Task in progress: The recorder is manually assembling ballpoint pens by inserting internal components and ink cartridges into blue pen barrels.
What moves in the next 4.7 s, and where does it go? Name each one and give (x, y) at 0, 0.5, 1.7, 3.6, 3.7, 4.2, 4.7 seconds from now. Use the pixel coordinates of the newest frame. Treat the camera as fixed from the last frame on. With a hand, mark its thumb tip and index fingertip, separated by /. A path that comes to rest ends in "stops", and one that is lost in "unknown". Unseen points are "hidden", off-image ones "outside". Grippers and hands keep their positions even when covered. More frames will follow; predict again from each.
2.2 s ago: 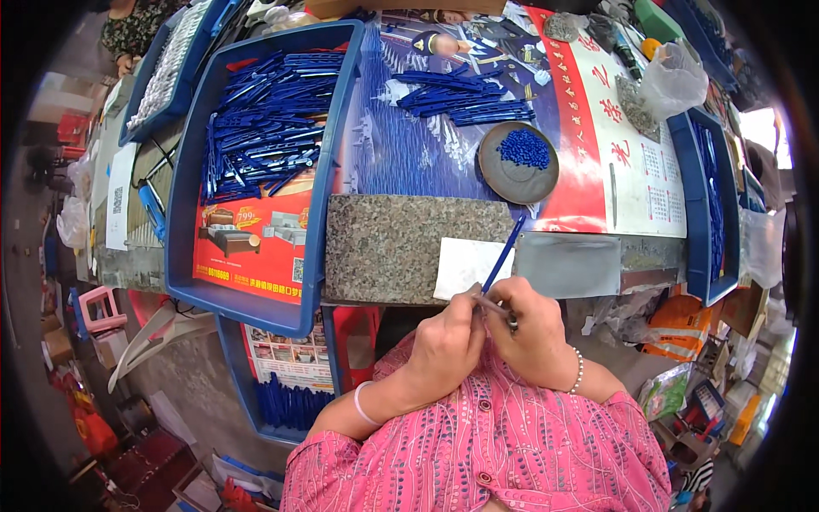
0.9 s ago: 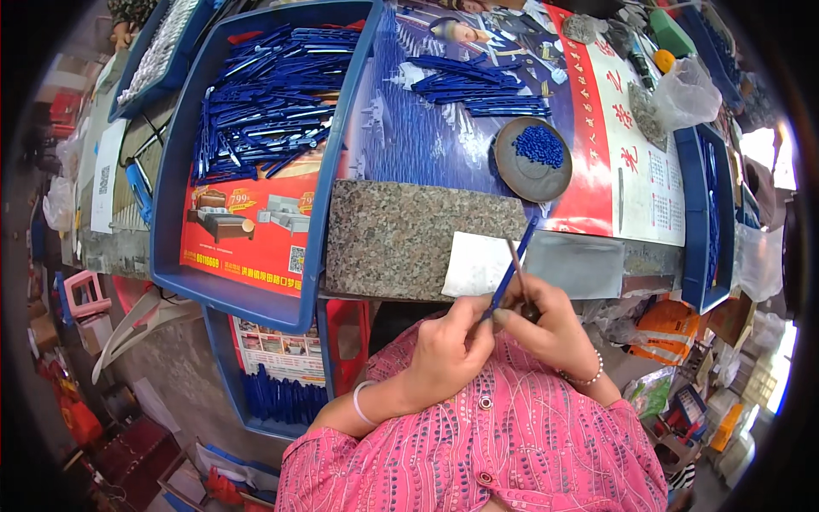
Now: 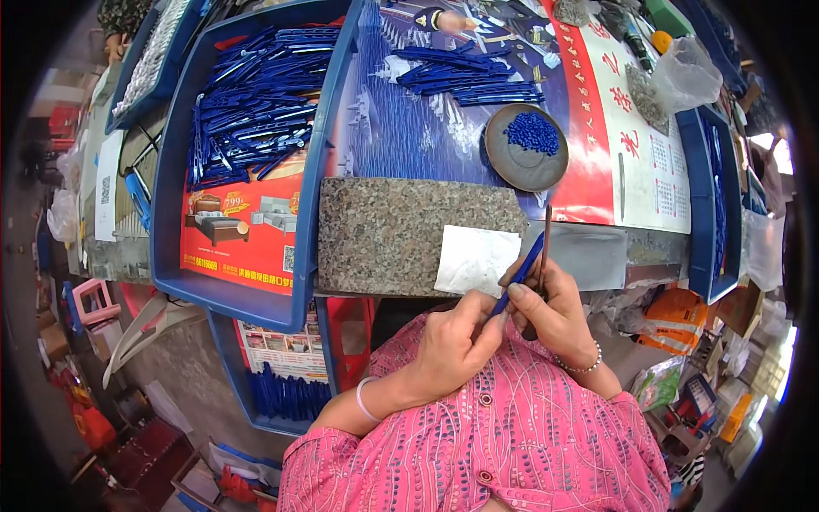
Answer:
blue pen barrel: (520, 275) (449, 263) (482, 253) (471, 260) (474, 265) (501, 282) (516, 279)
dark-handled screwdriver: (541, 275) (514, 260) (479, 318) (558, 286) (524, 284) (520, 278) (530, 274)
left hand: (495, 316)/(491, 312) (434, 310)/(441, 303) (475, 310)/(485, 322) (466, 310)/(473, 317) (466, 317)/(467, 320) (461, 327)/(458, 317) (466, 328)/(470, 311)
right hand: (514, 288)/(508, 280) (500, 265)/(492, 267) (475, 317)/(466, 297) (537, 279)/(519, 262) (529, 274)/(518, 248) (496, 286)/(487, 279) (516, 288)/(504, 278)

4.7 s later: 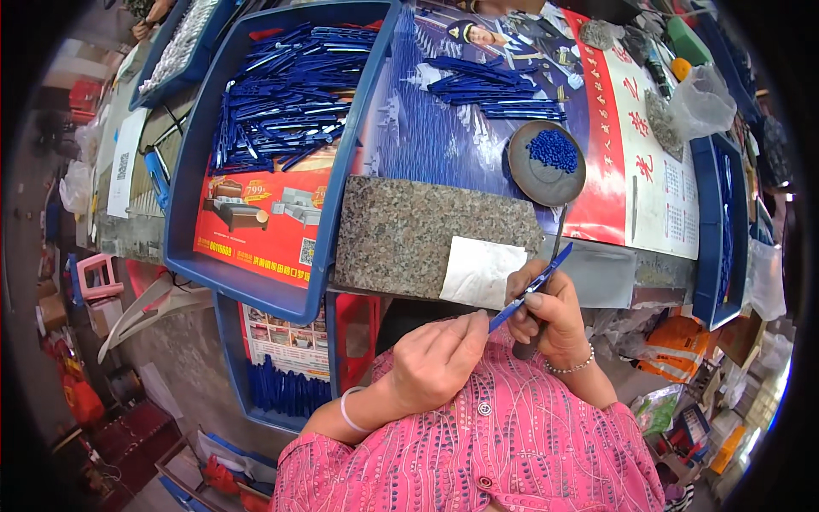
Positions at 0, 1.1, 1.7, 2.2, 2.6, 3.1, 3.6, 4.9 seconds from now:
blue pen barrel: (530, 288) (506, 273) (513, 284) (486, 277) (463, 262) (477, 270) (488, 273) (493, 274)
dark-handled screwdriver: (544, 284) (523, 292) (519, 283) (492, 257) (507, 287) (500, 281) (497, 284) (510, 282)
left hand: (477, 333)/(484, 316) (464, 320)/(462, 305) (473, 330)/(470, 323) (459, 305)/(478, 310) (443, 300)/(462, 299) (454, 301)/(465, 302) (467, 308)/(474, 307) (468, 308)/(476, 310)
right hand: (530, 297)/(518, 287) (489, 309)/(500, 252) (493, 296)/(496, 265) (465, 289)/(470, 272) (482, 308)/(479, 292) (484, 313)/(474, 294) (484, 319)/(477, 298) (487, 319)/(482, 299)

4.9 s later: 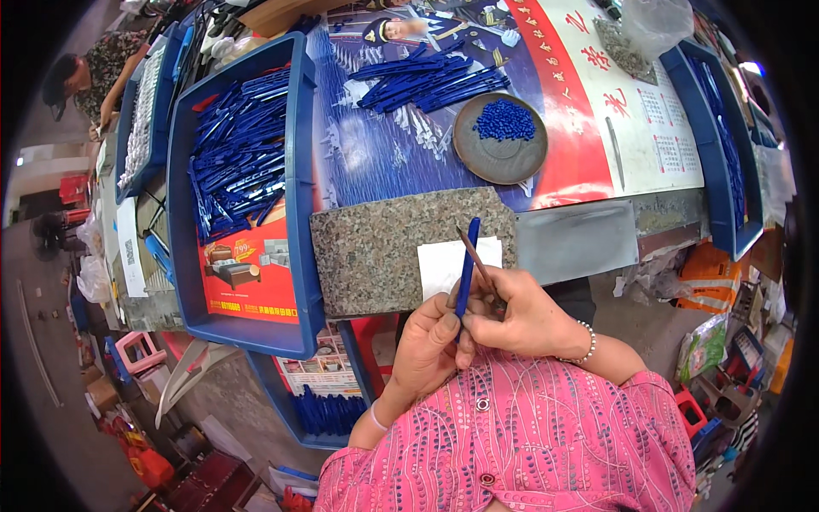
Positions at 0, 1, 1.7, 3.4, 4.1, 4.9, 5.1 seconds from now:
blue pen barrel: (466, 274) (469, 279) (464, 301) (480, 309) (466, 318) (469, 310) (465, 310)
dark-handled screwdriver: (485, 278) (514, 261) (524, 295) (585, 147) (552, 150) stops
slim silver metal tweezers: (617, 152) (617, 152) (617, 152) (617, 152) (608, 148) (606, 234) (566, 234)
left hand: (447, 313)/(458, 312) (439, 312)/(464, 317) (435, 302)/(454, 288) (481, 314)/(493, 295) (471, 302)/(490, 286) (465, 291)/(489, 278) (461, 292)/(484, 280)
right hand: (469, 320)/(461, 301) (476, 280)/(466, 266) (491, 330)/(487, 300) (591, 173)/(590, 136) (626, 161)/(623, 138) (605, 230)/(586, 210) (559, 254)/(542, 244)

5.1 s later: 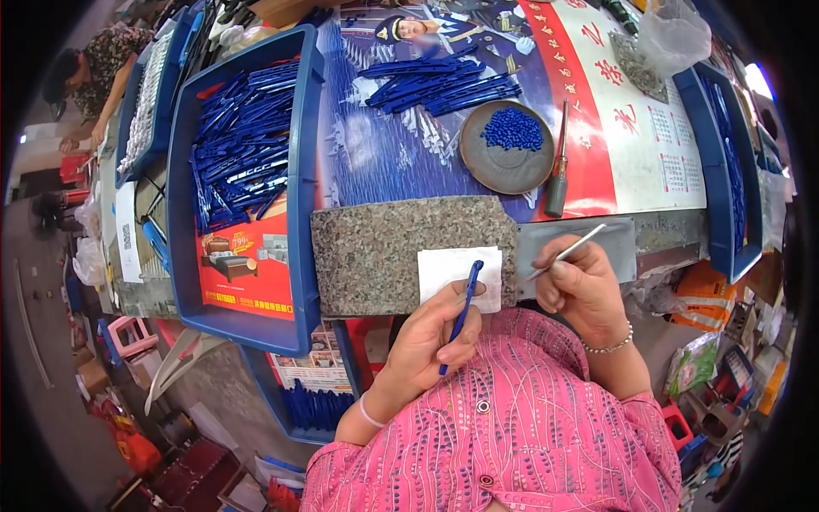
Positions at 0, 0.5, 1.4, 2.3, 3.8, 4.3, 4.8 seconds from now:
slim silver metal tweezers: (567, 252) (482, 283) (489, 252) (482, 234) (504, 255) (497, 244) (494, 250)
left hand: (457, 299)/(481, 289) (454, 293)/(481, 298) (451, 289)/(473, 294) (450, 291)/(473, 293) (443, 285)/(469, 290) stops
right hand: (557, 270)/(542, 257) (519, 303)/(511, 262) (490, 274)/(495, 256) (488, 261)/(493, 249) (489, 274)/(494, 260) (488, 272)/(494, 259) (481, 280)/(488, 270)

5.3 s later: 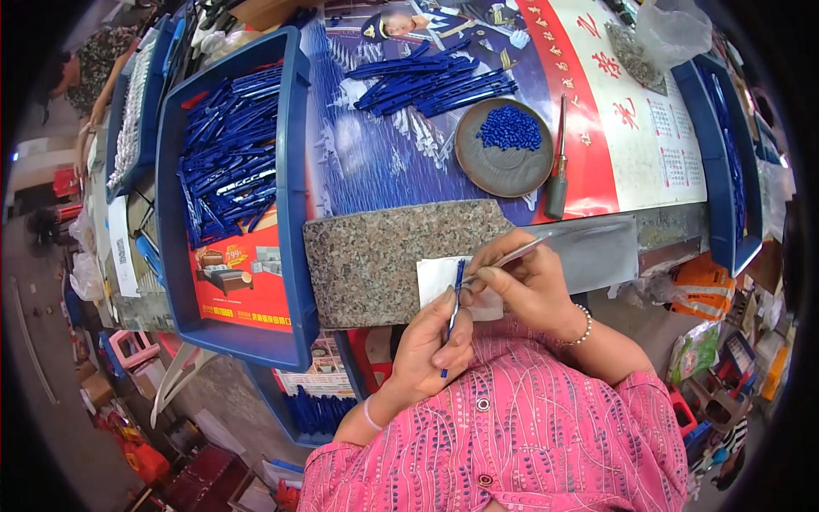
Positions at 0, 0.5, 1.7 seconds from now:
blue pen barrel: (452, 317) (454, 319) (467, 336)
slim silver metal tweezers: (508, 259) (513, 273) (537, 322)
left hand: (443, 293)/(467, 299) (445, 293)/(469, 300) (456, 310)/(486, 326)
right hand: (483, 280)/(487, 267) (487, 286)/(493, 273) (506, 323)/(520, 316)

